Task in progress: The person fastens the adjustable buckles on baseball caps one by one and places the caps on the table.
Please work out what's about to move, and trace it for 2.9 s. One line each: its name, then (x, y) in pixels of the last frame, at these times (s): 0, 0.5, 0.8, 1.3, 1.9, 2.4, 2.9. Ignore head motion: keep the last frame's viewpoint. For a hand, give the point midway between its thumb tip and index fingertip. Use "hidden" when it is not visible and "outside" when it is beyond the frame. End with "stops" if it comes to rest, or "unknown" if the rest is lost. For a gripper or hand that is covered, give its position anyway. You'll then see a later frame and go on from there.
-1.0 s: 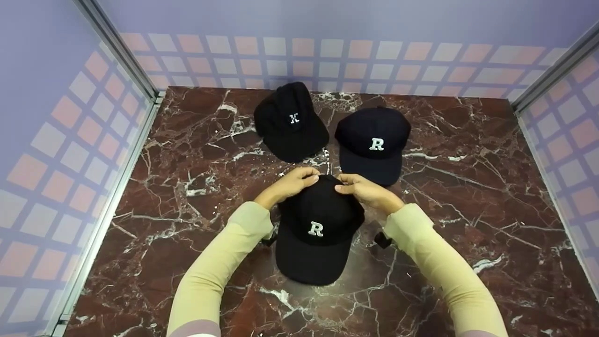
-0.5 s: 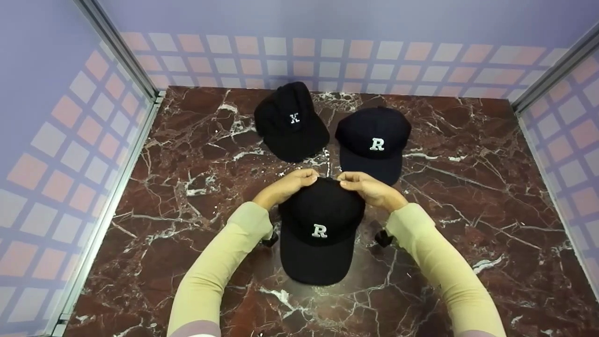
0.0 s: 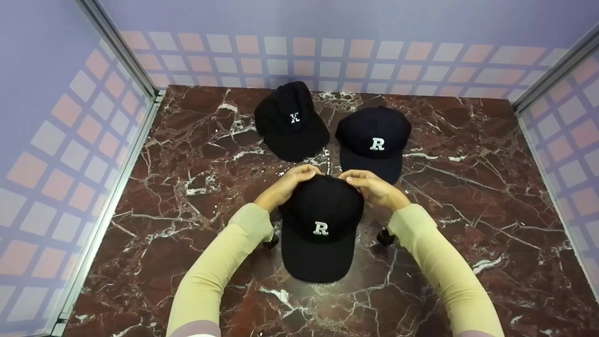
black baseball cap with white R: (321, 227) (320, 226) (320, 225) (321, 222) (322, 210) stops
left hand: (314, 170) (293, 185) (290, 191) (288, 184) (289, 173) (290, 165) (282, 178)
right hand: (339, 177) (349, 187) (355, 200) (355, 194) (351, 176) (352, 170) (357, 184)

